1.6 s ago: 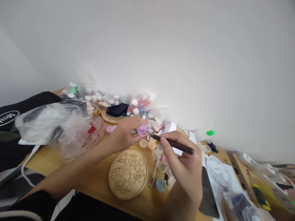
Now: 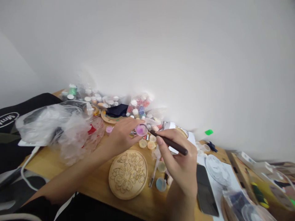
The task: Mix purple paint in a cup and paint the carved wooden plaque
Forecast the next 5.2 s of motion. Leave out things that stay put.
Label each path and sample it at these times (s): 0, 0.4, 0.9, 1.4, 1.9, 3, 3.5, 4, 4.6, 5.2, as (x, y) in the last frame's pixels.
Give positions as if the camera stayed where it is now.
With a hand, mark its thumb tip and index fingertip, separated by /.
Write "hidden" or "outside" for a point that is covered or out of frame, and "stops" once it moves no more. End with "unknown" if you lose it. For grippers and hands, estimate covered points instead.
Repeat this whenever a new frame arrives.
small cup of purple paint: (141, 130) (142, 132) (141, 130) (141, 130) (140, 130) (144, 132) (134, 146) (129, 144) (129, 147) (130, 147)
palette knife with dark wooden handle: (167, 141) (165, 145) (167, 147) (168, 147) (165, 150) (172, 153) (144, 156) (139, 150) (137, 153) (140, 159)
left hand: (145, 131)/(146, 125) (144, 132)/(146, 129) (145, 132)/(146, 126) (145, 133)/(146, 126) (144, 132)/(145, 125) (149, 133)/(148, 128) (136, 147)/(137, 144) (131, 147)/(133, 142) (128, 150)/(131, 144) (130, 151)/(132, 146)
right hand: (159, 139)/(155, 136) (158, 143)/(154, 143) (159, 145)/(155, 144) (160, 145)/(156, 145) (156, 147)/(152, 144) (162, 150)/(159, 147) (138, 155)/(135, 150) (135, 150)/(132, 145) (134, 153)/(132, 149) (135, 158)/(132, 153)

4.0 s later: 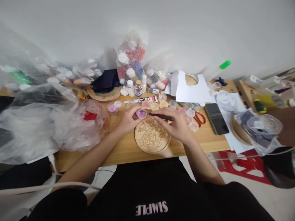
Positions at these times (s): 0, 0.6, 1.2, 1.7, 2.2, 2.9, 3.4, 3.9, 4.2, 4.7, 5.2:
palette knife with dark wooden handle: (159, 116) (159, 119) (165, 124) (160, 113) (162, 113) (161, 119) (163, 117) (165, 116) (164, 117) (162, 113) (162, 118)
right hand: (155, 118)/(149, 115) (156, 121)/(151, 118) (159, 125)/(153, 122) (159, 114)/(156, 114) (161, 114)/(159, 113) (159, 120)/(154, 119) (162, 118)/(157, 116) (164, 119)/(158, 118) (163, 120)/(158, 117) (159, 114)/(159, 114) (163, 118)/(163, 117)

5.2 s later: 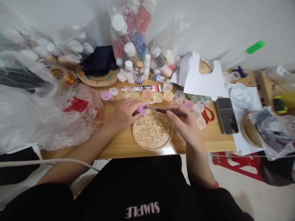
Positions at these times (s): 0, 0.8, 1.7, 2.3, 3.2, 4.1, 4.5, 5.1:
small cup of purple paint: (142, 109) (142, 107) (139, 104) stops
palette knife with dark wooden handle: (166, 112) (166, 111) (163, 110) (163, 104) (163, 108) (163, 106) stops
round carved wooden plaque: (153, 129) (151, 127) (147, 126) stops
left hand: (146, 112)/(146, 106) (145, 110)/(145, 104) (141, 107)/(141, 101) (142, 107)/(142, 100) (142, 106)/(142, 100) (141, 106)/(142, 101) (140, 106)/(141, 100) (140, 106)/(139, 98)
right hand: (167, 112)/(167, 110) (167, 111)/(167, 115) (163, 110)/(163, 114) (161, 104)/(163, 103) (164, 109)/(161, 108) (164, 106)/(162, 105) (165, 105)/(165, 106) (163, 103)/(162, 105)

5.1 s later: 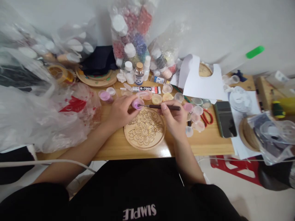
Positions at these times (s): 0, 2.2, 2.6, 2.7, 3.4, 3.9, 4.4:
right hand: (162, 105)/(161, 107) (154, 107)/(152, 107) (156, 108)/(154, 107) (156, 108)/(154, 107) (158, 107)/(155, 107) (156, 108)/(153, 108) (156, 111)/(154, 109)

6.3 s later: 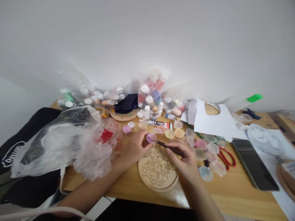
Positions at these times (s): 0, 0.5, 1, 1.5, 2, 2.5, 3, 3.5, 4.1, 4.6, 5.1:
dark navy cloth: (127, 103) (127, 103) (127, 103) (127, 103) (128, 102) (129, 102) (128, 101) (128, 96) (128, 96) (129, 99) (126, 103)
left hand: (151, 140)/(151, 136) (152, 141)/(153, 136) (152, 138)/(154, 131) (130, 113)/(130, 108) (122, 107)/(126, 103) (126, 112)/(123, 111) (126, 112)/(124, 109) (124, 106)/(124, 103) (124, 106)/(122, 104) (126, 110)/(125, 108) (141, 123)/(140, 119)
right hand: (167, 149)/(166, 147) (170, 147)/(167, 145) (166, 144)/(162, 140) stops

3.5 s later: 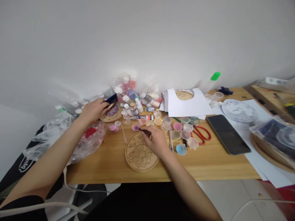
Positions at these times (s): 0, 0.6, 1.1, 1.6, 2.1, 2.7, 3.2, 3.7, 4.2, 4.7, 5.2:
small cup of purple paint: (136, 127) (136, 127) (136, 127) (136, 127) (136, 127) (136, 127) (136, 127) (136, 127) (136, 127) (136, 129) (117, 149)
palette knife with dark wooden handle: (144, 131) (144, 130) (144, 130) (144, 131) (145, 130) (144, 129) (144, 130) (144, 130) (144, 130) (144, 129) (119, 148)
left hand: (107, 108)/(108, 107) (107, 108)/(107, 107) (109, 111)/(110, 110) (121, 119)/(122, 116) (130, 128)/(130, 124) (122, 120)/(127, 119) (123, 119)/(126, 117) (124, 119)/(127, 117) (123, 119)/(125, 116) (138, 130)/(139, 128) (118, 149)/(120, 147)
right hand: (143, 133)/(139, 130) (143, 133)/(139, 130) (143, 133)/(139, 131) (143, 133)/(139, 130) (143, 131)/(140, 129) (143, 131)/(140, 129) (143, 131)/(141, 130) (143, 131)/(140, 130) (143, 131)/(141, 130) (143, 131)/(141, 128) (118, 152)/(112, 152)

